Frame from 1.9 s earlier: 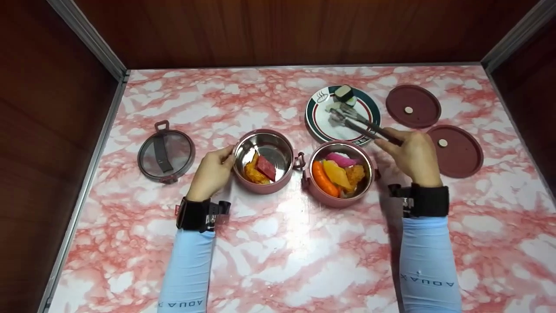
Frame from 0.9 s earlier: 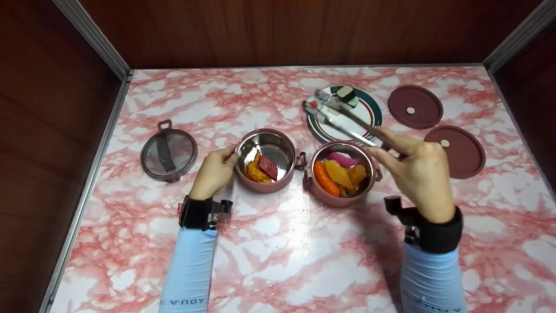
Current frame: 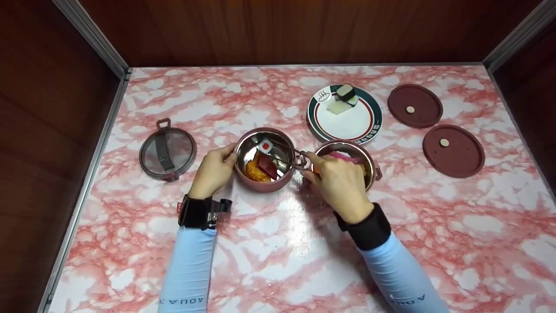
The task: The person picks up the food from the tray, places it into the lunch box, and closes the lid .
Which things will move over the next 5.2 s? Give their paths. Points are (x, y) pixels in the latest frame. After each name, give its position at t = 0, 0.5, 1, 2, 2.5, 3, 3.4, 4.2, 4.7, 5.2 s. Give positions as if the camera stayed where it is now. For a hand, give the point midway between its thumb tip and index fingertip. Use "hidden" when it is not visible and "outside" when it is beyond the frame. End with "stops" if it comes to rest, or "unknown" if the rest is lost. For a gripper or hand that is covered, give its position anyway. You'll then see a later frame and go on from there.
metal tongs: (294, 160) (295, 162) (310, 135) (370, 105) (366, 106) (376, 116) (380, 115) (321, 147) (299, 161) (298, 164)
white sushi piece with seaweed wrap: (345, 92) (345, 92) (345, 92) (345, 92) (345, 92) (356, 97) (358, 93) (292, 128) (274, 149) (277, 154)
right hand: (309, 161) (307, 161) (337, 144) (386, 111) (381, 112) (390, 124) (401, 126) (351, 151) (319, 168) (316, 172)

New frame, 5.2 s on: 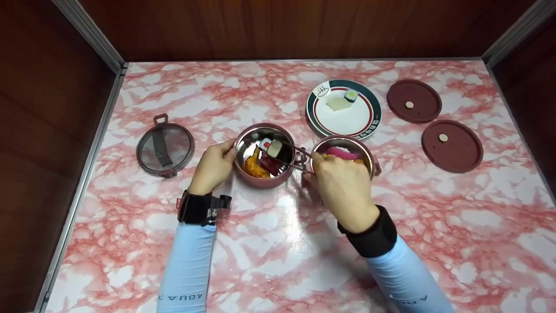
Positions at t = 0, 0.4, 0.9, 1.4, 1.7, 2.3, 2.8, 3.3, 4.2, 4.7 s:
metal tongs: (297, 159) (297, 157) (312, 138) (390, 90) (395, 92) (378, 109) (375, 109) (376, 113) (380, 116) (384, 117)
sushi roll with green center: (351, 95) (351, 95) (351, 95) (351, 95) (351, 95) (351, 95) (351, 95) (352, 96) (359, 102) (363, 104)
right hand: (316, 167) (312, 167) (330, 142) (410, 103) (415, 105) (396, 115) (389, 116) (391, 119) (397, 123) (402, 123)

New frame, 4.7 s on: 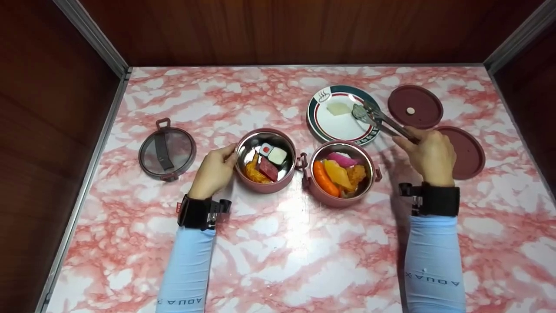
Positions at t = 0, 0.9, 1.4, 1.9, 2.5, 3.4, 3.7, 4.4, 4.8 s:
metal tongs: (385, 123) (332, 135) (293, 159) (294, 160) (303, 146) (375, 116) (374, 105) (374, 109) (371, 121)
sushi roll with green center: (363, 110) (298, 120) (263, 146) stops
right hand: (402, 129) (355, 143) (310, 161) (309, 161) (324, 153) (394, 121) (396, 103) (387, 110) (385, 126)

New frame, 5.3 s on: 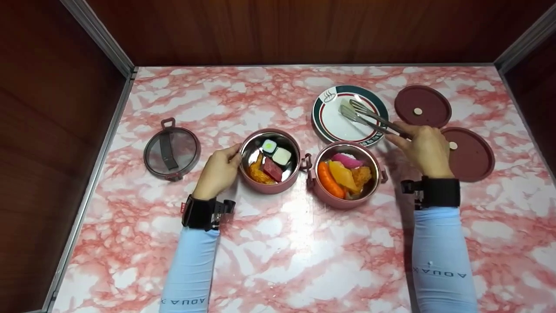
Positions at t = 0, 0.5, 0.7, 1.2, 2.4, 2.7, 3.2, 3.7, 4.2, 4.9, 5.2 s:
metal tongs: (377, 122) (378, 125) (382, 126) (381, 126) (379, 115) (360, 122) (295, 164) (302, 171) (306, 168) (356, 121) (390, 112)
flat pale food slice: (349, 111) (352, 112) (356, 112) (356, 112) (354, 95) (328, 99) (265, 151) (273, 164) (278, 171) stops
right hand: (393, 127) (394, 132) (396, 132) (398, 141) (395, 129) (378, 135) (321, 175) (326, 182) (329, 177) (381, 138) (409, 125)

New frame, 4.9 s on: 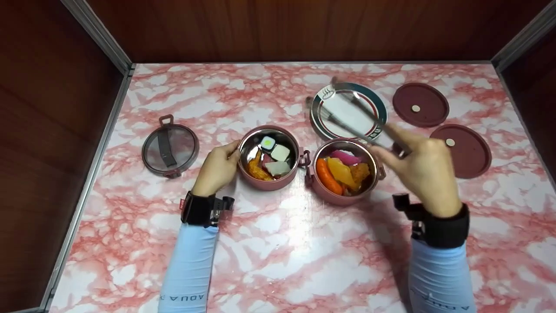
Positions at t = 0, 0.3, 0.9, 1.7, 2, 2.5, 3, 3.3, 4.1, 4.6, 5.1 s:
metal tongs: (354, 117) (389, 108) (388, 114) (372, 125) (371, 124) stops
right hand: (380, 134) (407, 122) (407, 124) (389, 133) (388, 132) (384, 133) (390, 130) (395, 128) (397, 128) (460, 127) (495, 160)

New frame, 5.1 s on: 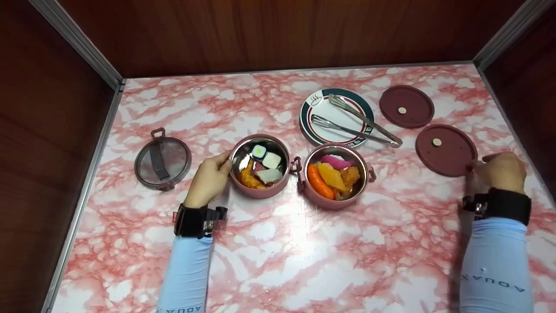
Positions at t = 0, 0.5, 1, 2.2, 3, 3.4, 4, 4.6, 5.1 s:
maroon lid with white button: (447, 150) (446, 151) (438, 156) (334, 127) (267, 148) (259, 155) (259, 162) stops
left hand: (235, 152) (236, 151) (236, 151) (233, 143) (240, 145) (234, 148) (236, 155) (239, 157) (245, 160)
right hand: (481, 157) (474, 159) (470, 162) (372, 128) (298, 153) (293, 158) (287, 165) (286, 163) (280, 161)

